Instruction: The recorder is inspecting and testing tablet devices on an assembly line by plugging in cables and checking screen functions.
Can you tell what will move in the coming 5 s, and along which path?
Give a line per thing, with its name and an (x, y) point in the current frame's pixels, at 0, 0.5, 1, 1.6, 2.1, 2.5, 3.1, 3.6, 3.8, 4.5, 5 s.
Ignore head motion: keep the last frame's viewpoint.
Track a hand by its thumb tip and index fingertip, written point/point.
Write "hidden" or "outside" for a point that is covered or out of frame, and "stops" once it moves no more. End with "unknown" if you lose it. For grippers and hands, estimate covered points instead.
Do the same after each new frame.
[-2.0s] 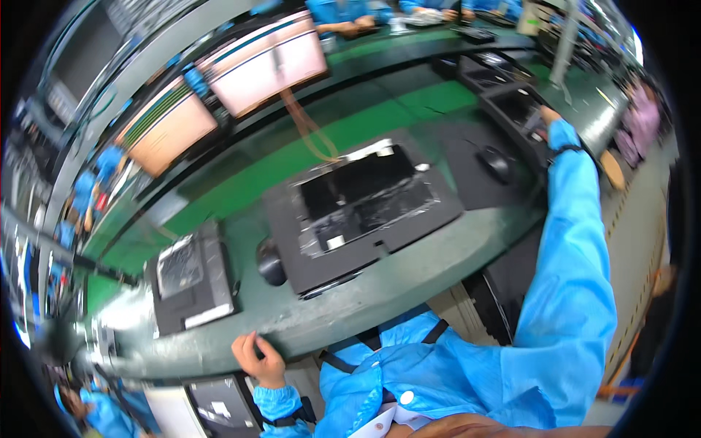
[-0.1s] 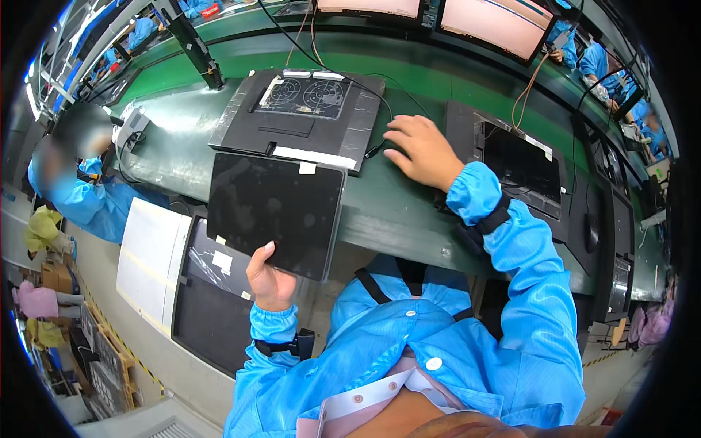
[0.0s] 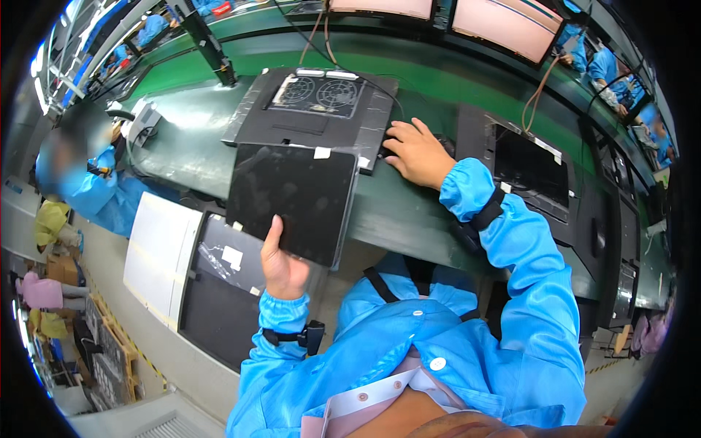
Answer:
black tablet with grey film-wrapped back: (291, 201) (294, 196) (353, 256) (356, 262) (363, 261) (350, 238) (320, 110) (326, 104) stops
black USB cable: (389, 96) (411, 163) (426, 122) (422, 123) (416, 124) (428, 117) (402, 68) stops
left hand: (273, 219)/(288, 204) (272, 220)/(279, 201) (313, 286)/(313, 265) (318, 290)/(318, 268) (328, 284)/(326, 270) (316, 255)/(318, 241) (290, 124)/(260, 97) (306, 140)/(281, 106) (302, 138)/(280, 105) (301, 134)/(278, 104) (298, 137)/(275, 102)
right hand: (391, 159)/(389, 144) (413, 176)/(408, 159) (420, 229)/(405, 220) (421, 230)/(404, 230) (414, 224)/(402, 223) (390, 253)/(378, 227) (366, 110)/(354, 115) (358, 131)/(374, 133) (359, 150)/(380, 132) (360, 143)/(379, 132) (356, 144)/(373, 133)

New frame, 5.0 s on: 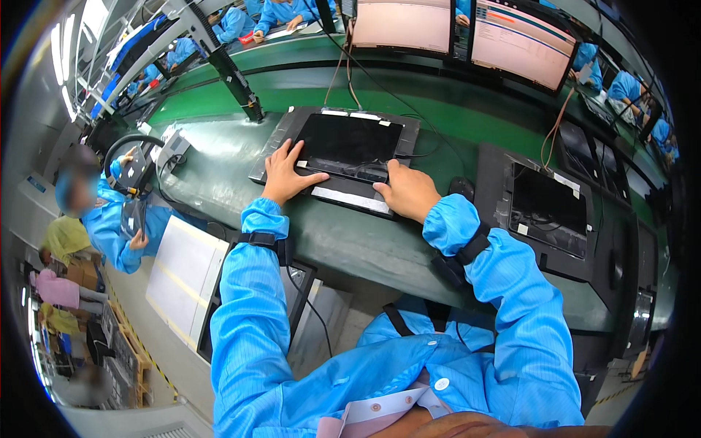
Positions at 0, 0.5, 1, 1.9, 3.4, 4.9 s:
black tablet with protective film: (549, 209) (549, 209) (549, 209) (549, 209) (549, 209) (560, 266)
black foam tray holding two tablets: (592, 159) (592, 159) (584, 160) (583, 144) (647, 288) (647, 288)
left hand: (322, 176)/(301, 141) (307, 184)/(287, 155) (355, 245)/(356, 250) (351, 248)/(350, 253) (445, 262)/(449, 246) (526, 290)/(536, 280)
right hand: (378, 186)/(395, 174) (436, 212)/(441, 196) (624, 195)/(618, 205) (626, 171)/(619, 166) (609, 269)/(609, 262) (573, 329)/(580, 297)

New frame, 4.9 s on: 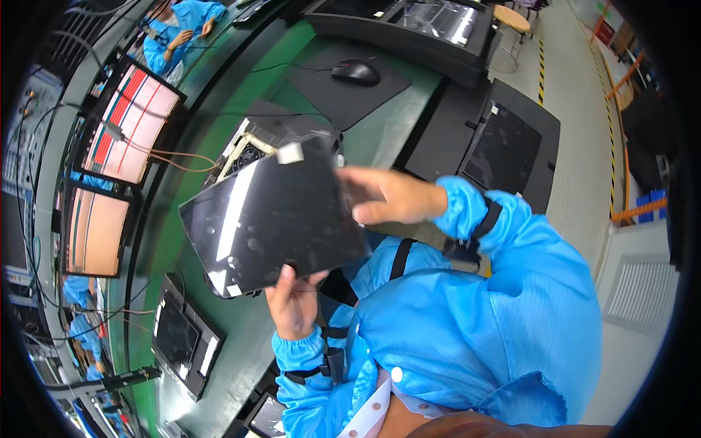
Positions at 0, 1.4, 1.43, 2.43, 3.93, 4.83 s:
black tablet with protective film: (502, 149) (505, 166) (505, 160) (237, 292) (227, 315) (314, 347)
black cable with silver plug: (279, 115) (279, 115) (279, 115) (279, 115) (291, 221) (268, 233)
left hand: (287, 267)/(289, 243) (386, 271)/(385, 252) (390, 270)/(390, 251) (268, 308)/(257, 291) (246, 341)/(235, 316) (307, 362)/(306, 355)
right hand: (352, 213)/(329, 179) (496, 120)/(507, 100) (503, 122)/(513, 102) (343, 96)/(336, 70) (310, 219)/(295, 211) (328, 305)/(313, 309)

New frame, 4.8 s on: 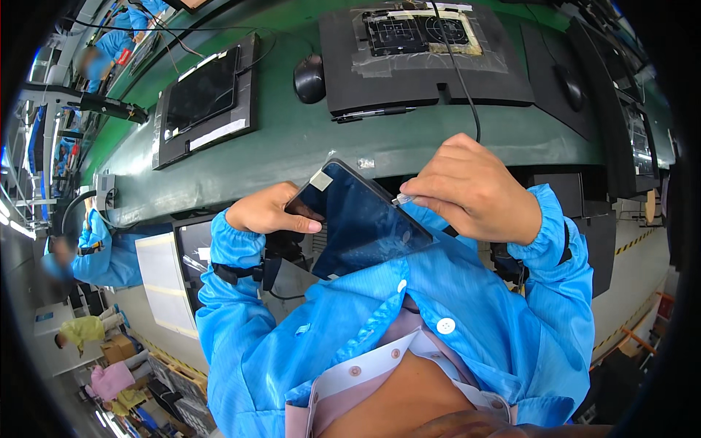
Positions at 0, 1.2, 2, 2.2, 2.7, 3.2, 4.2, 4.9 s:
black tablet with protective film: (356, 222) (441, 43) stops
black cable with silver plug: (466, 93) (516, 26) stops
left hand: (320, 227)/(317, 218) (379, 74)/(344, 14) (405, 82)/(378, 44) (402, 81)/(377, 43) (372, 141)/(360, 136) (344, 145)/(326, 161) (361, 141)/(346, 155) (347, 143)/(335, 156)
right hand: (424, 201)/(414, 192) (520, 54)/(505, 50) (492, 83)/(495, 52) (493, 83)/(495, 52) (500, 103)/(509, 92) (480, 107)/(486, 101) (495, 106)/(497, 104) (525, 92)/(529, 83)

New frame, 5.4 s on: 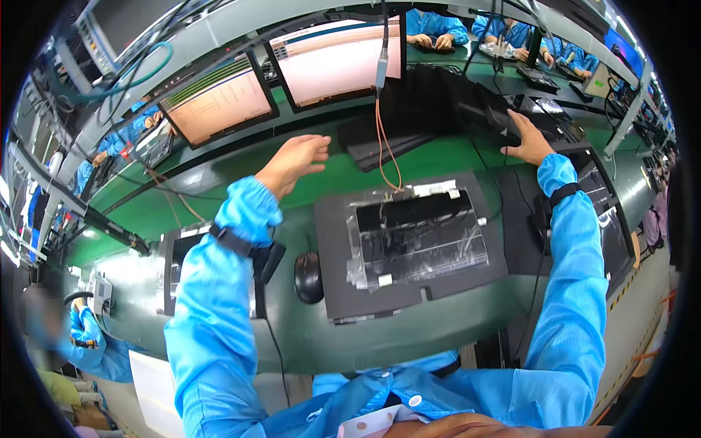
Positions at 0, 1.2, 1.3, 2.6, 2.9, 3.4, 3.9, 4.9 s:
stack of empty black foam trays: (427, 115) (391, 122) (389, 121) (396, 110) (378, 123) (384, 129) stops
black foam tray holding two tablets: (551, 118) (551, 118) (551, 118) (551, 118) (551, 118) (504, 122) (503, 124) (501, 117)
left hand: (329, 137)/(325, 142) (323, 123)/(301, 102) (327, 113)/(308, 97) (331, 166)/(320, 130) (294, 168)/(283, 141) (296, 213)/(297, 187) (304, 341)/(304, 342) (305, 344)/(303, 348)
right hand: (507, 148)/(509, 109) (435, 111)/(425, 83) (434, 113)/(422, 87) (480, 82)/(474, 86) (462, 94)/(455, 104) (533, 108)/(529, 112) (530, 125)/(528, 132) (527, 122)/(523, 120)

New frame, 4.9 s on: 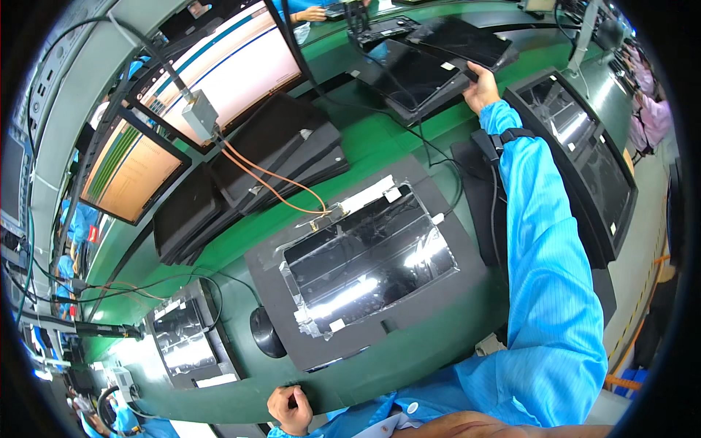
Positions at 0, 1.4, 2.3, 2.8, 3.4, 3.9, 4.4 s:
black tablet with grey film-wrapped back: (183, 337) (183, 337) (189, 323) (193, 325) (285, 402) (304, 393) (296, 393)
black USB cable: (175, 277) hidden (214, 312) (216, 328) (218, 353) stops
black pen: (342, 358) (342, 358) (342, 358) (342, 358) (342, 358) (352, 354) (345, 424)
black foam tray holding two tablets: (433, 66) (581, 145) stops
left hand: (295, 389)/(295, 392) (299, 385)/(299, 388) (218, 358)/(189, 343) (200, 351)/(181, 338) (268, 434)/(257, 419) (296, 423)/(293, 407) (300, 426)/(297, 410)
right hand: (466, 61)/(461, 60) (558, 133)/(538, 131) (221, 315)/(214, 302) (193, 331)/(189, 310) (356, 358)/(351, 351) (361, 351)/(360, 344) (329, 428)/(319, 422)

